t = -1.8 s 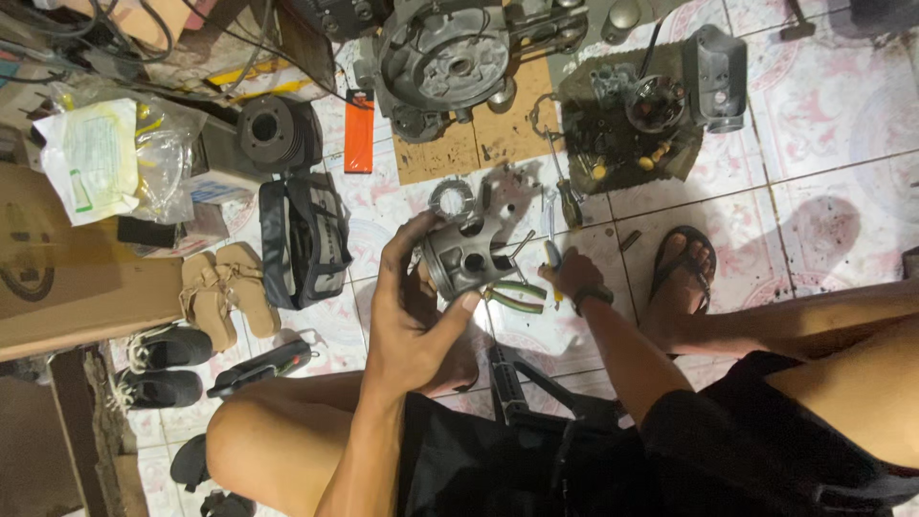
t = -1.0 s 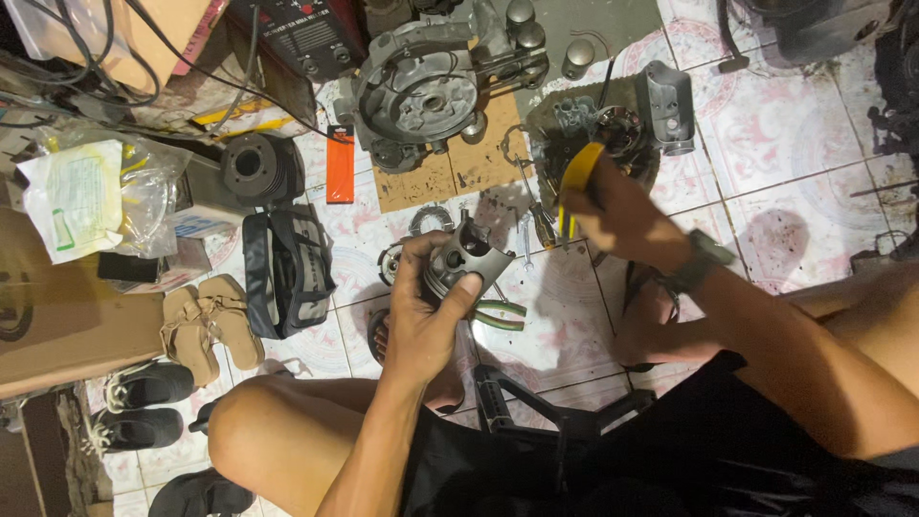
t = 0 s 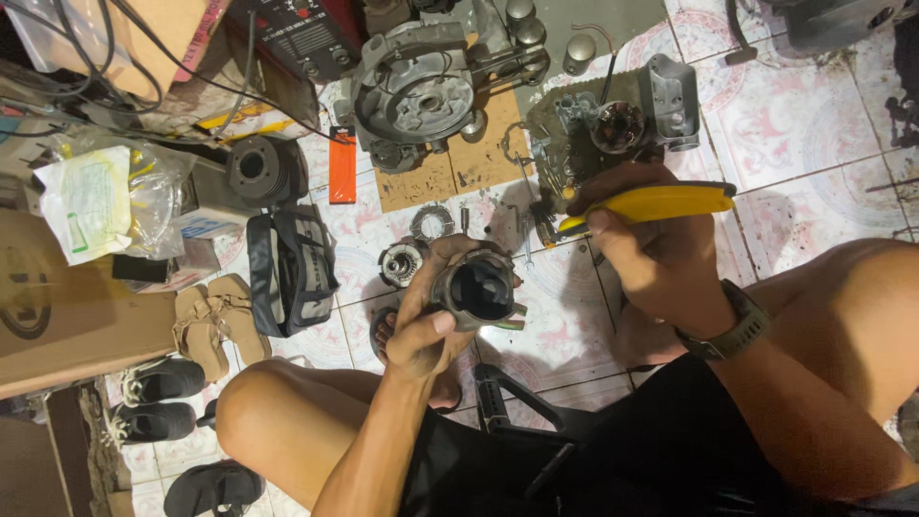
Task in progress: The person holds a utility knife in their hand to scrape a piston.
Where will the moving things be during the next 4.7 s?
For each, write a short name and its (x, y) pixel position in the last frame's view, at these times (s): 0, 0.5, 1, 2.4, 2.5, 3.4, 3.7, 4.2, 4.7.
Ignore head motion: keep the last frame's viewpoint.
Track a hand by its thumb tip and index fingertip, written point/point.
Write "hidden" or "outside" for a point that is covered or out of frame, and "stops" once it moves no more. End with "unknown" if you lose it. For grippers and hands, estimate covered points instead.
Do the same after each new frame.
gray metal piston: (477, 289) (484, 281) (482, 295) (474, 309) (475, 310) stops
yellow utility knife: (649, 204) (675, 214) (666, 249) (623, 331) (623, 333) (622, 349) stops
left hand: (447, 333)/(477, 247) (467, 316)/(479, 247) (477, 331)/(472, 260) (497, 346)/(466, 271) (497, 347)/(466, 272) (495, 353)/(468, 277) stops
right hand: (587, 208)/(591, 189) (659, 196)/(622, 183) (608, 251)/(589, 223) (534, 311)/(533, 280) (534, 310)/(533, 282) (539, 332)/(536, 295) stops

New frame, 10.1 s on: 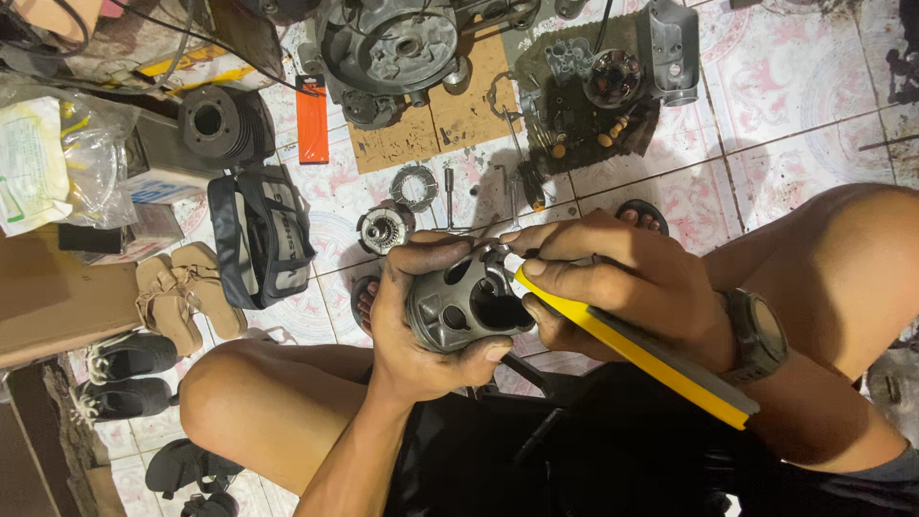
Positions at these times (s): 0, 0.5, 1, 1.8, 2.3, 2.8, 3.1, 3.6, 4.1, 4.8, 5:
right hand: (537, 310)/(523, 266) (541, 322)/(530, 268) (536, 285)/(536, 317) (538, 285)/(533, 306) (535, 280)/(539, 308) (534, 284)/(529, 304) (533, 284)/(537, 312) (534, 317)/(531, 260) (540, 315)/(535, 265) (526, 307)/(534, 266) (536, 310)/(541, 269)

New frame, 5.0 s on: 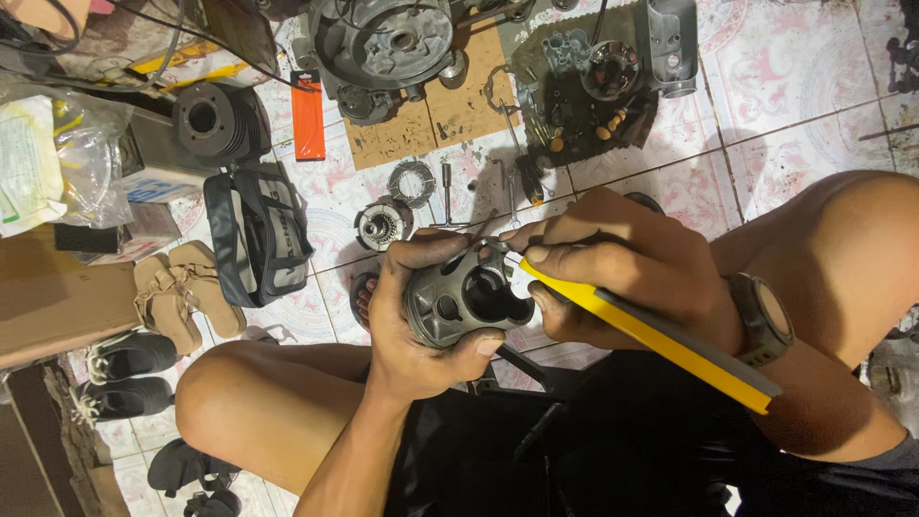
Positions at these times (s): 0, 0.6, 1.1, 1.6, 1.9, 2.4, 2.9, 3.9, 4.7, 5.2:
right hand: (533, 303)/(538, 262) (531, 304)/(533, 261) (539, 316)/(529, 262) (528, 312)/(526, 258) (536, 312)/(524, 257) (543, 321)/(522, 261) (548, 302)/(513, 269) (542, 300)/(504, 254) (519, 280)/(532, 311) (534, 318)/(503, 263)

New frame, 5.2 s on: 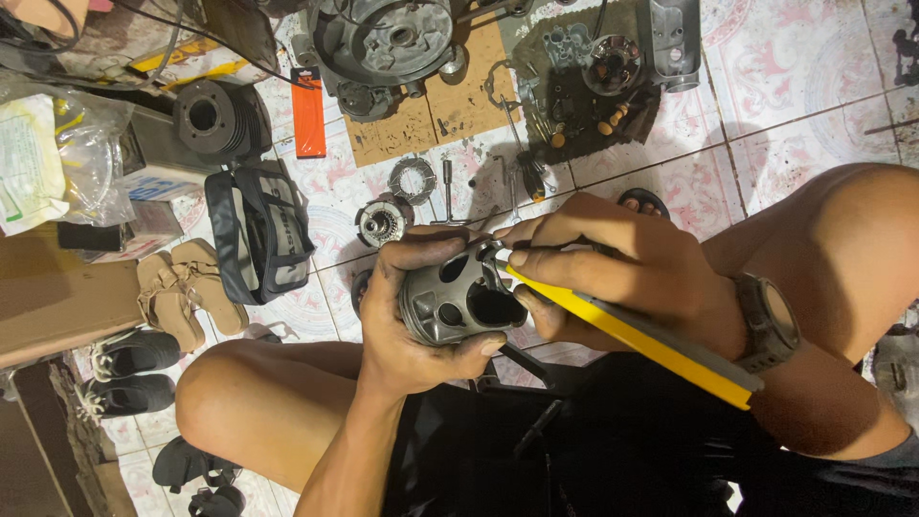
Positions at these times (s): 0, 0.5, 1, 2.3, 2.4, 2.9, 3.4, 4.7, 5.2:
yellow utility knife: (632, 333) (631, 332) (629, 331) (653, 339) (650, 341) (631, 340) (630, 343) (624, 349) (630, 338)
left hand: (496, 339)/(449, 252) (496, 337)/(450, 252) (489, 338)/(447, 248) (476, 355)/(455, 251) (478, 353)/(457, 250) (481, 349)/(453, 241) (477, 349)/(451, 243) (490, 351)/(465, 241) (492, 356)/(466, 242)
right hand: (531, 313)/(500, 258) (543, 309)/(518, 260) (517, 305)/(516, 269) (542, 309)/(535, 278) (538, 314)/(528, 283) (526, 313)/(522, 289) (526, 312)/(518, 290) (534, 322)/(520, 295) (531, 321)/(523, 297)

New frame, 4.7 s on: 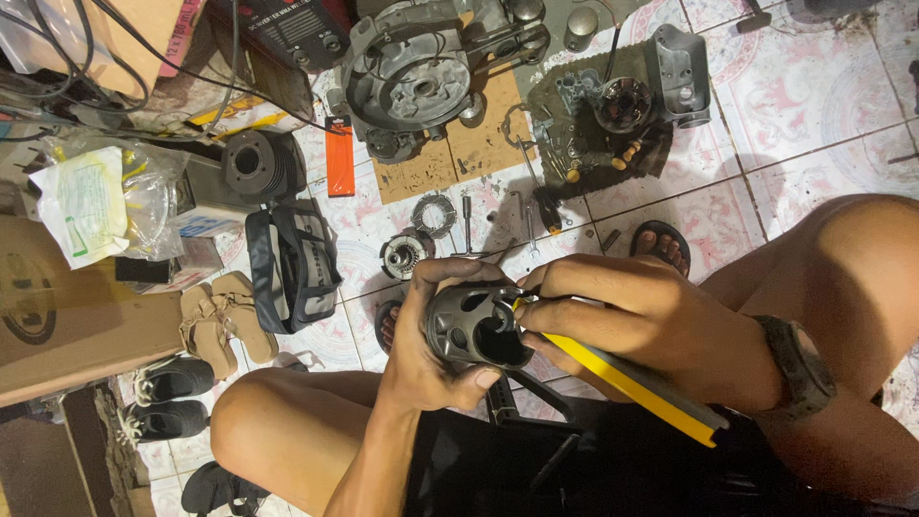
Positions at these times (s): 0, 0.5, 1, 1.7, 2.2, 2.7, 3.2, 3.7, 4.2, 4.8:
gray metal piston: (478, 326) (479, 330) (480, 327) (474, 334) (466, 331) (458, 330) (454, 329) (452, 326) (452, 326) (455, 317)
yellow utility knife: (620, 372) (624, 361) (617, 364) (640, 360) (628, 364) (625, 376) (613, 374) (609, 365) (612, 383) (603, 364)
left hand: (497, 373)/(476, 273) (498, 377)/(477, 274) (503, 373)/(477, 272) (489, 384)/(465, 276) (489, 385)/(458, 280) (452, 367)/(450, 293) (431, 335)/(447, 294) (435, 341)/(455, 263) (413, 309)/(455, 264) (416, 285)/(457, 255)
right hand: (537, 346)/(523, 321) (533, 345)/(525, 323) (544, 339)/(521, 324) (541, 354)/(526, 325) (544, 356)/(525, 331) (528, 362)/(521, 336) (520, 358)/(514, 330) (517, 364)/(517, 327) (517, 375)/(503, 350) (526, 360)/(504, 312)

